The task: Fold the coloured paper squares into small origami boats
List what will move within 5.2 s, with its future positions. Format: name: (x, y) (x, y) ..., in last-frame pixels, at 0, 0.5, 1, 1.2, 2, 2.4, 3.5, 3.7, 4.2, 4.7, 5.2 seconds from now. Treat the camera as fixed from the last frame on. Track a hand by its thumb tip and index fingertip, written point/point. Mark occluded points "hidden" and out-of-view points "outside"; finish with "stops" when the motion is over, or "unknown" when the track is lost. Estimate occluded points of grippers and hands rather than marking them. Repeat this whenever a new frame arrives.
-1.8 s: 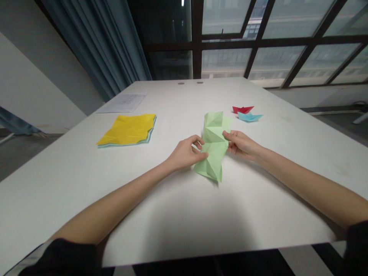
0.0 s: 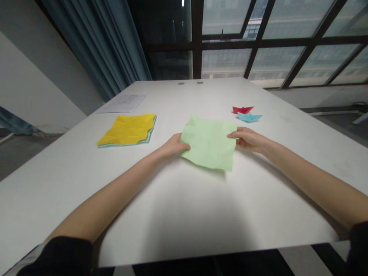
light green origami paper: (209, 143) (206, 152) (209, 145) (209, 151) (210, 153) (211, 153) (218, 159) (215, 147) (212, 139) stops
left hand: (191, 150)/(196, 142) (187, 152)/(192, 147) (177, 142)/(181, 142) (174, 142)/(181, 145) (201, 157)/(205, 150) (203, 165)/(207, 154) (203, 174)/(208, 154) (204, 157)/(205, 154) (200, 151)/(205, 139) (202, 156)/(210, 153) (201, 156)/(208, 154)
right hand: (226, 137)/(226, 132) (229, 147)/(225, 139) (234, 140)/(233, 140) (238, 137)/(232, 139) (220, 153)/(214, 141) (232, 127)/(222, 135) (227, 153)/(219, 151) (225, 149)/(223, 151) (222, 141)/(228, 146) (218, 149)/(210, 139) (218, 148)/(213, 137)

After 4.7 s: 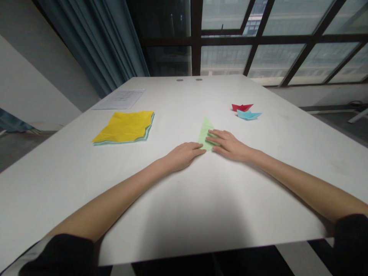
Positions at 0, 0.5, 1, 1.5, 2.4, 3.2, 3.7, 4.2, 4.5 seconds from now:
light green origami paper: (206, 137) (208, 139) (211, 144) (210, 144) (211, 145) (217, 156) (216, 151) (213, 153) (212, 157)
left hand: (198, 155)/(206, 152) (197, 155)/(205, 153) (197, 155)/(203, 155) (196, 151)/(198, 145) (198, 139)/(193, 125) (199, 139)/(196, 132) (198, 140)/(195, 127) (200, 154)/(212, 151) (216, 171)/(214, 169)
right hand: (215, 149)/(207, 138) (214, 148)/(210, 136) (218, 144)/(215, 138) (218, 143)/(211, 133) (215, 137)/(210, 136) (215, 146)/(219, 145) (221, 138)/(224, 139) (219, 139)/(216, 140) (215, 149)/(217, 145)

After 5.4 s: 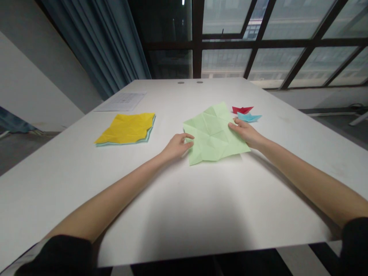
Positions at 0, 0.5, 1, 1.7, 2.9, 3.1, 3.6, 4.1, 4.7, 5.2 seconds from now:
light green origami paper: (215, 134) (208, 137) (209, 135) (208, 147) (211, 153) (207, 147) (206, 145) stops
left hand: (194, 143)/(194, 139) (194, 137)/(194, 128) (193, 132)/(190, 122) (206, 141)/(200, 134) (207, 160)/(211, 158) (208, 155)/(211, 150) (198, 147)/(198, 148) (193, 144)/(192, 140) (193, 147)/(199, 147) (195, 144)/(195, 138)
right hand: (227, 124)/(226, 123) (226, 127)/(228, 116) (225, 128)/(223, 119) (217, 134)/(216, 134) (217, 143)/(213, 130) (215, 145)/(212, 143) (215, 147)/(214, 147) (218, 144)/(216, 136) (225, 146)/(216, 147) (214, 151)/(211, 148)

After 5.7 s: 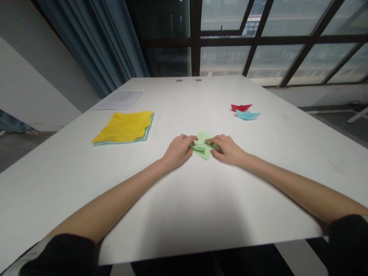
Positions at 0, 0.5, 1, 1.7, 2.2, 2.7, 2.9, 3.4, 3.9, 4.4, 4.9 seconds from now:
light green origami paper: (202, 146) (202, 145) (201, 143) (202, 133) (206, 123) (204, 143) (203, 144) (203, 144) (202, 148) (201, 149) (198, 147)
left hand: (191, 149)/(197, 144) (192, 152)/(198, 152) (191, 141)/(186, 145) (195, 141)/(189, 133) (192, 141)/(186, 131) (191, 142)/(194, 140) (196, 150)/(198, 151) (195, 150)/(192, 139) (190, 151)/(193, 149) (197, 150)/(196, 150) (190, 145)/(191, 142)
right hand: (212, 151)/(206, 143) (214, 156)/(204, 158) (208, 158)/(206, 155) (208, 147)/(215, 133) (217, 134)/(222, 126) (212, 155)/(203, 154) (208, 161)/(202, 156) (212, 147)/(211, 138) (219, 146)/(210, 146) (209, 153)/(203, 150) (208, 154)/(202, 149)

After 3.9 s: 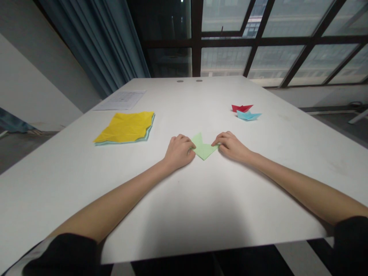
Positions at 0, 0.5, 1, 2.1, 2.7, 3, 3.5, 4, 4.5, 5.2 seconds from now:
light green origami paper: (204, 148) (203, 148) (200, 147) (204, 151) (204, 148) (207, 139) (205, 140) (201, 143) (207, 146) (204, 144)
left hand: (192, 150)/(195, 149) (198, 149)/(197, 150) (191, 145)/(193, 142) (195, 153)/(196, 153) (198, 149)/(199, 147) (204, 149)/(201, 142) (207, 139)/(202, 137) (200, 144)/(194, 134) (202, 149)/(201, 135) (198, 138)/(202, 138)
right hand: (221, 146)/(212, 146) (210, 153)/(204, 149) (210, 154)/(204, 149) (214, 160)/(208, 161) (210, 159)/(208, 159) (211, 153)/(205, 151) (205, 148)/(208, 144) (210, 149)/(207, 141) (213, 143)/(209, 140) (213, 138)/(209, 138)

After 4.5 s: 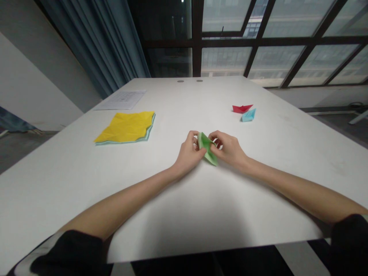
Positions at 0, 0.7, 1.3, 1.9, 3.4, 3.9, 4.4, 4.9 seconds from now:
left hand: (202, 150)/(201, 137) (199, 140)/(203, 140) (202, 154)/(205, 153) (205, 153)/(205, 154) (193, 157)/(203, 151) (194, 146)/(197, 145) (199, 148)/(197, 145) (199, 152)/(200, 150)
right hand: (214, 145)/(209, 142) (213, 140)/(209, 140) (213, 153)/(209, 151) (212, 151)/(210, 152) (215, 150)/(211, 147) (219, 150)/(212, 149) (219, 146)/(215, 143) (216, 151)/(213, 148)

